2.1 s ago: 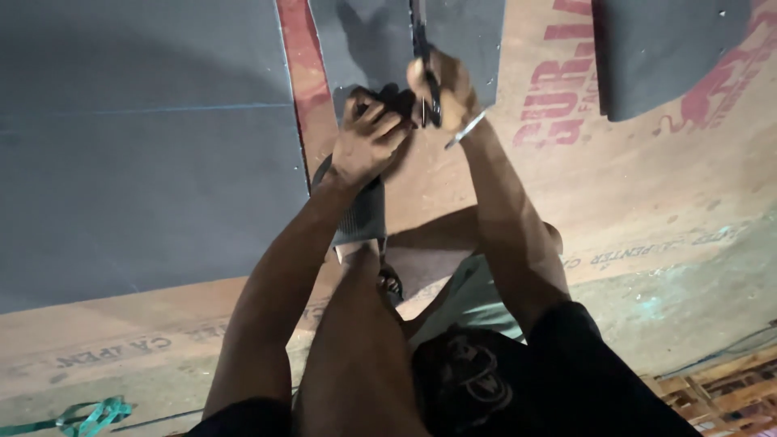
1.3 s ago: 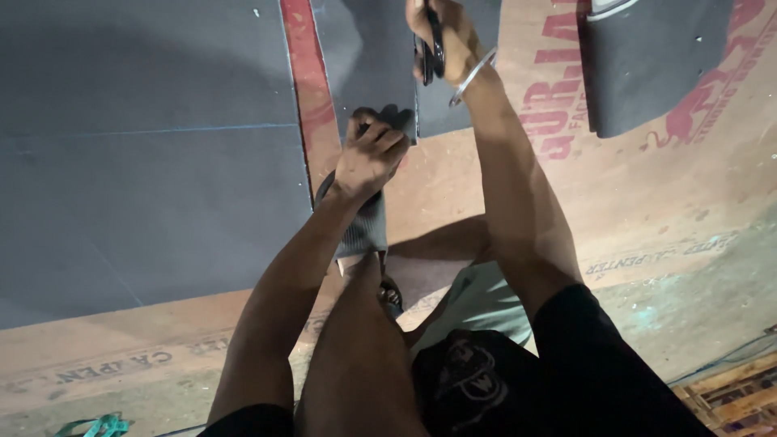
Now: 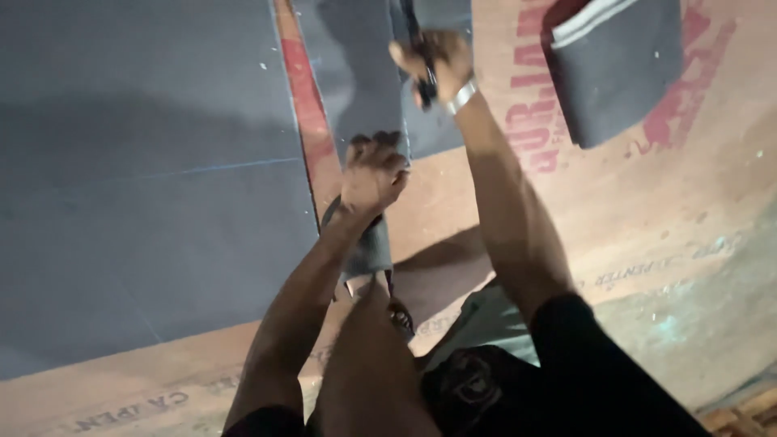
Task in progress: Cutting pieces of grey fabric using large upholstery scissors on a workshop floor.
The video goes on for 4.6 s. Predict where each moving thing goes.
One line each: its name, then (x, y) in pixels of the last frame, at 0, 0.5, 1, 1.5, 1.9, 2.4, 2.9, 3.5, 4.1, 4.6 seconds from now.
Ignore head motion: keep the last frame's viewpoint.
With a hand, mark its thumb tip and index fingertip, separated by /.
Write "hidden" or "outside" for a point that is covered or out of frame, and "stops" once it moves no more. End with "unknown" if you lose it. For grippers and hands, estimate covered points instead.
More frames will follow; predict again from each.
large black-handled upholstery scissors: (412, 30) (543, 204) (515, 199) (504, 172) (502, 164) (516, 173) (492, 193) (455, 194) (453, 176) (454, 170)
grey fabric strip with white backing: (439, 61) (456, 83) (458, 92) (474, 83) (467, 82) (467, 88) (462, 110) stops
grey fabric strip with white backing: (354, 73) (354, 73) (354, 73) (354, 73) (354, 73) (354, 73) (365, 98) (387, 94) (392, 88) (379, 81)
left hand: (403, 173)/(400, 165) (436, 131)/(439, 132) (459, 120)/(461, 117) (491, 105)/(498, 94) (487, 101)/(493, 92) (483, 98)/(488, 85) (371, 152)/(375, 157) (423, 132)/(427, 123) (431, 113)/(438, 111) (440, 114)/(428, 104)
right hand: (394, 51)/(413, 63) (505, 257)/(510, 263) (495, 250)/(509, 243) (494, 236)/(520, 213) (489, 228)/(513, 211) (488, 216)/(506, 226) (469, 250)/(484, 251) (451, 253)/(472, 232) (470, 250)/(478, 220) (451, 232)/(470, 229)

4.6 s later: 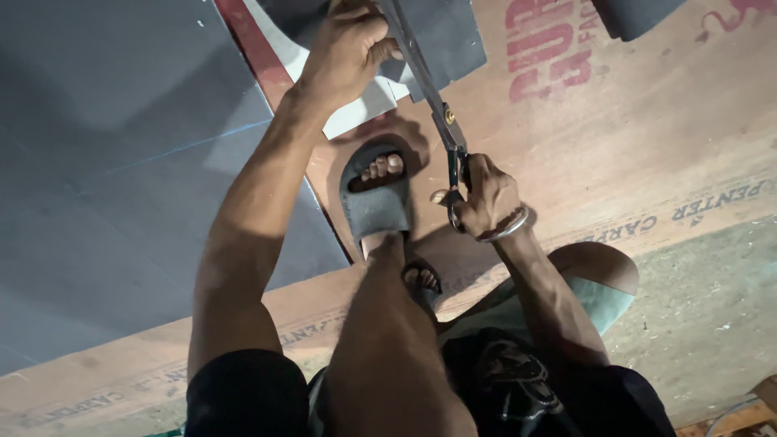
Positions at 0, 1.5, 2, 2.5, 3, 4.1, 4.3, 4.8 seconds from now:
large black-handled upholstery scissors: (444, 117) (599, 142) (486, 235) (336, 359) (270, 353) (231, 333) (232, 330) (225, 336)
grey fabric strip with white backing: (318, 27) (310, 117) (310, 117) hidden hidden hidden hidden hidden
left hand: (405, 51)/(389, 43) (149, 326)/(132, 319) (127, 344)/(89, 330) (132, 333)/(87, 331) (191, 326)/(189, 319) (190, 320)/(185, 318) stops
right hand: (450, 189)/(472, 182) (575, 159)/(569, 161) (531, 294)/(519, 290) (342, 387)/(333, 379) (274, 393)/(281, 382) (233, 382)/(248, 364) (233, 374)/(246, 359) (224, 374)/(232, 364)

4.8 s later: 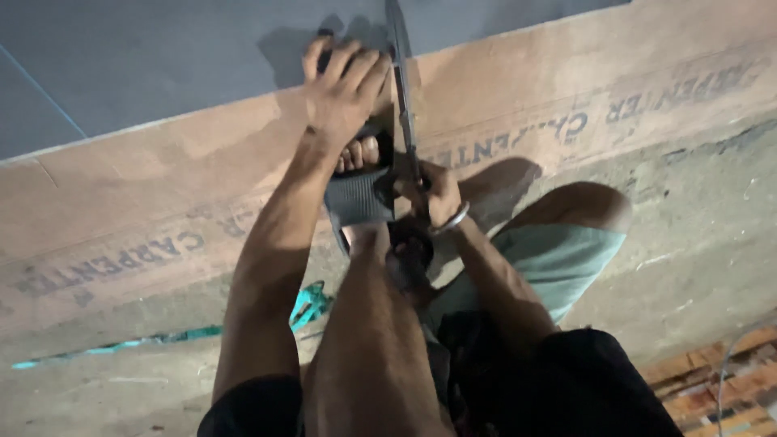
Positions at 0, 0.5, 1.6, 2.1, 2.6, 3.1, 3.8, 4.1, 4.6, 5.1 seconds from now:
large black-handled upholstery scissors: (407, 127) (409, 88) (399, 5) outside outside outside outside outside outside outside
left hand: (388, 63)/(385, 57) (391, 65)/(387, 62) (383, 81)/(380, 68) (377, 90)/(370, 83) (382, 72)/(384, 69) (376, 74)/(383, 60) (373, 81)/(385, 64) (376, 83)/(382, 68) outside outside
right hand: (402, 187)/(405, 179) (402, 145)/(408, 150) (394, 54)/(401, 72) (388, 44)/(403, 60) outside/(398, 2) outside outside outside outside outside

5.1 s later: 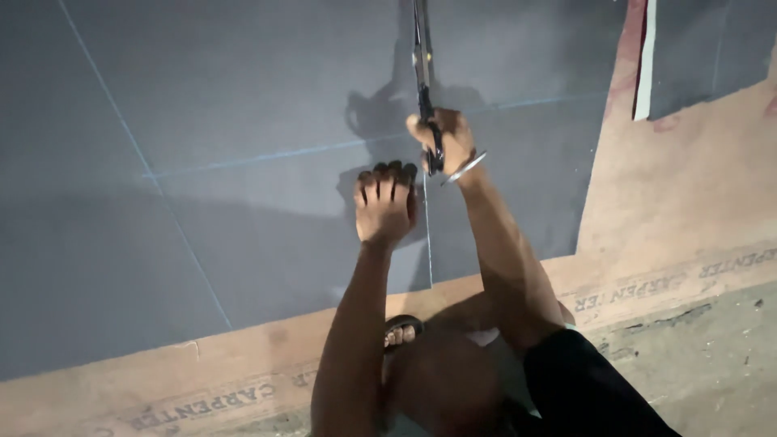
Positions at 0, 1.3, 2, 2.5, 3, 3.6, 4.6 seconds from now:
large black-handled upholstery scissors: (421, 63) outside outside (595, 215) outside outside outside
left hand: (411, 190)/(407, 167) (429, 196)/(422, 173) (433, 199)/(426, 174) (433, 195)/(423, 164) (408, 243)/(391, 232) (676, 59)/(635, 44) outside
right hand: (410, 112)/(420, 133) (393, 15)/(417, 46) outside (552, 270)/(563, 277) outside outside outside

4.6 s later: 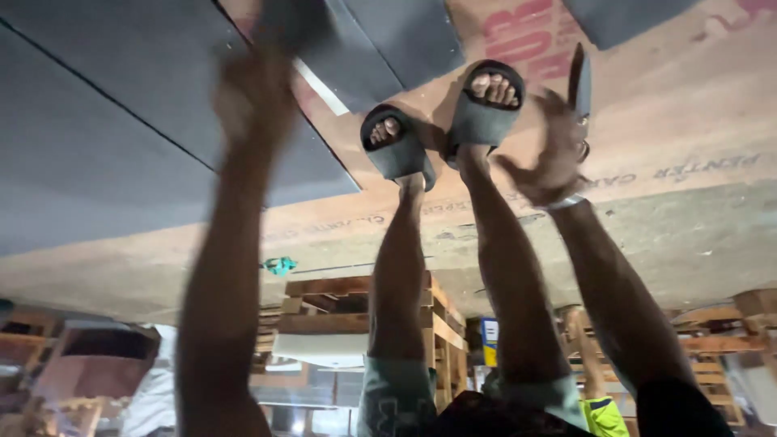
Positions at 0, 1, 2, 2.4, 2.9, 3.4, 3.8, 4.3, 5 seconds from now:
large black-handled upholstery scissors: (580, 103) (580, 103) (575, 109) (597, 96) (560, 69) (504, 31) outside (363, 64) (331, 78)
grey fabric strip with white backing: (407, 30) outside outside outside outside hidden hidden hidden hidden
grey fabric strip with white backing: (340, 55) outside outside outside outside hidden hidden hidden hidden
right hand: (493, 154)/(530, 106) (413, 22)/outside (549, 126)/(577, 127) (544, 106)/(596, 99) outside unknown

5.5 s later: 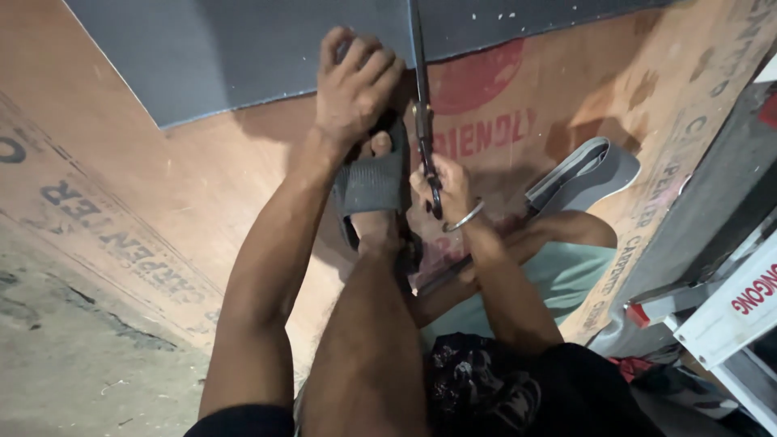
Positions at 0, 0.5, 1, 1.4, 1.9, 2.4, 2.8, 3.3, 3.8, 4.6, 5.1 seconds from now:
large black-handled upholstery scissors: (424, 115) (422, 84) (421, 21) outside outside outside outside outside (659, 12) (775, 98) outside
square grey fabric piece: (231, 51) (231, 51) (231, 51) (231, 51) (231, 51) (231, 51) (231, 51) (231, 51) outside (0, 73) (0, 73)
rectangular grey fabric panel: (516, 18) (516, 18) (516, 18) (516, 18) (516, 18) (516, 18) (516, 18) (516, 18) (516, 18) (516, 18) outside
left hand: (389, 75)/(399, 54) (393, 74)/(399, 54) (399, 75)/(398, 55) (396, 76)/(396, 54) (395, 72)/(395, 54) (394, 73)/(393, 55) (393, 73)/(393, 55) (394, 70)/(393, 55) outside outside outside
right hand: (414, 173)/(423, 173) (407, 140)/(421, 147) (411, 89)/(417, 101) (405, 38)/(414, 58) outside/(413, 21) outside/(406, 7) outside/(410, 0) outside (608, 100)/(604, 108) (679, 175)/(669, 180) (699, 180)/(683, 181)

